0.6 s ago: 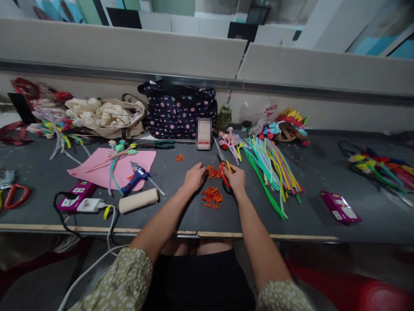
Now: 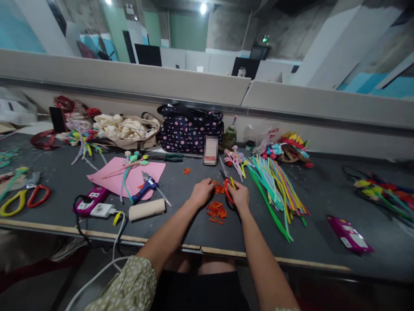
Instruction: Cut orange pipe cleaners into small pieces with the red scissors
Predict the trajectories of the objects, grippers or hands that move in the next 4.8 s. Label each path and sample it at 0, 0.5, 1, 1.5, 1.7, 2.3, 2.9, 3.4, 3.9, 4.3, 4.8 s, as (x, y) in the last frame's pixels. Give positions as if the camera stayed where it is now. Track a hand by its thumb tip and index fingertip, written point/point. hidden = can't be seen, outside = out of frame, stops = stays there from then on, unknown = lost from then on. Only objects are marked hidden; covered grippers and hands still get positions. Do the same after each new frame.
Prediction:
red and yellow handled scissors: (228, 182) (228, 181) (227, 181) (227, 181) (226, 181) (216, 188) (214, 189) stops
small orange pipe cleaner piece: hidden hidden (212, 183) (203, 176) (201, 174) (194, 171) stops
left hand: (213, 189)/(214, 189) (211, 186)/(213, 188) (210, 184)/(214, 184) (205, 176)/(205, 177) (203, 174)/(202, 175) (194, 170)/(193, 169) (195, 171)/(194, 170) stops
right hand: (227, 184)/(230, 182) (227, 184)/(230, 182) (227, 183)/(229, 182) (227, 183)/(229, 180) (225, 185)/(227, 180) (218, 193)/(220, 184) (216, 194)/(217, 185) stops

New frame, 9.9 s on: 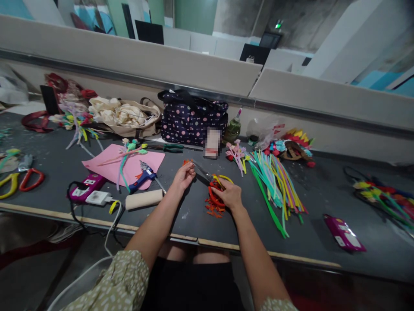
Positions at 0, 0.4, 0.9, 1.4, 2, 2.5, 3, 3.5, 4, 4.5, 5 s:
red and yellow handled scissors: (212, 181) (211, 181) (211, 181) (211, 180) (211, 180) (213, 177) (216, 177) (226, 176) (225, 177) (216, 179) (212, 182)
small orange pipe cleaner piece: hidden hidden hidden hidden hidden hidden hidden hidden (212, 178) (194, 163) (191, 163)
left hand: (193, 164)/(190, 165) (193, 165)/(190, 165) (192, 165)/(191, 164) (191, 164)/(189, 164) (191, 164)/(189, 164) (186, 162)/(185, 162) (197, 165)/(196, 165) (211, 185)/(212, 182) (212, 184)/(212, 186) (195, 162)/(193, 162) (192, 162)/(189, 161)
right hand: (213, 187)/(216, 178) (213, 187)/(215, 178) (212, 187)/(213, 180) (212, 187)/(213, 179) (212, 185)/(214, 177) (214, 184)/(218, 177) (217, 183)/(222, 177) (226, 178)/(232, 175) (225, 179)/(230, 176) (218, 184)/(222, 176) (213, 188)/(216, 178)

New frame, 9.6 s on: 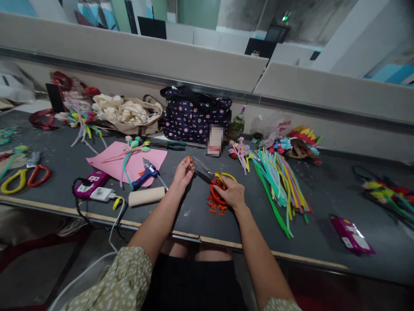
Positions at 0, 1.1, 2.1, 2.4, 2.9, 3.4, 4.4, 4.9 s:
red and yellow handled scissors: (213, 179) (213, 178) (212, 178) (212, 178) (211, 179) (211, 177) (221, 176) (227, 173)
left hand: (192, 158)/(189, 159) (192, 159)/(190, 159) (194, 160)/(191, 158) (194, 160)/(191, 158) (193, 160)/(191, 159) (192, 160)/(189, 159) (200, 163)/(198, 161) (214, 180)/(213, 177)
right hand: (215, 185)/(219, 175) (215, 186)/(219, 175) (214, 185)/(217, 175) (214, 185)/(216, 176) (213, 185)/(215, 177) (213, 184)/(215, 176) (222, 179)/(229, 173) (226, 176)/(232, 173)

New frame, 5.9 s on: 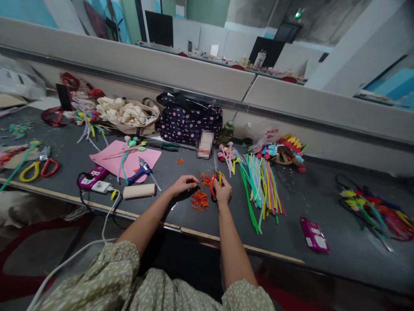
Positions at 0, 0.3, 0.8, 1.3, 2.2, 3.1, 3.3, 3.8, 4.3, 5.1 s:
red and yellow handled scissors: (216, 175) (216, 175) (216, 174) (215, 175) (202, 182) stops
small orange pipe cleaner piece: hidden hidden (201, 175) (200, 177) (184, 166) stops
left hand: (198, 186)/(199, 184) (197, 182)/(196, 182) (204, 180)/(201, 180) (202, 177)/(200, 178) (184, 166)/(184, 166) stops
right hand: (215, 179)/(218, 176) (216, 179)/(219, 177) (215, 179)/(218, 176) (215, 179)/(218, 176) (202, 188)/(207, 179) (200, 189)/(205, 180) stops

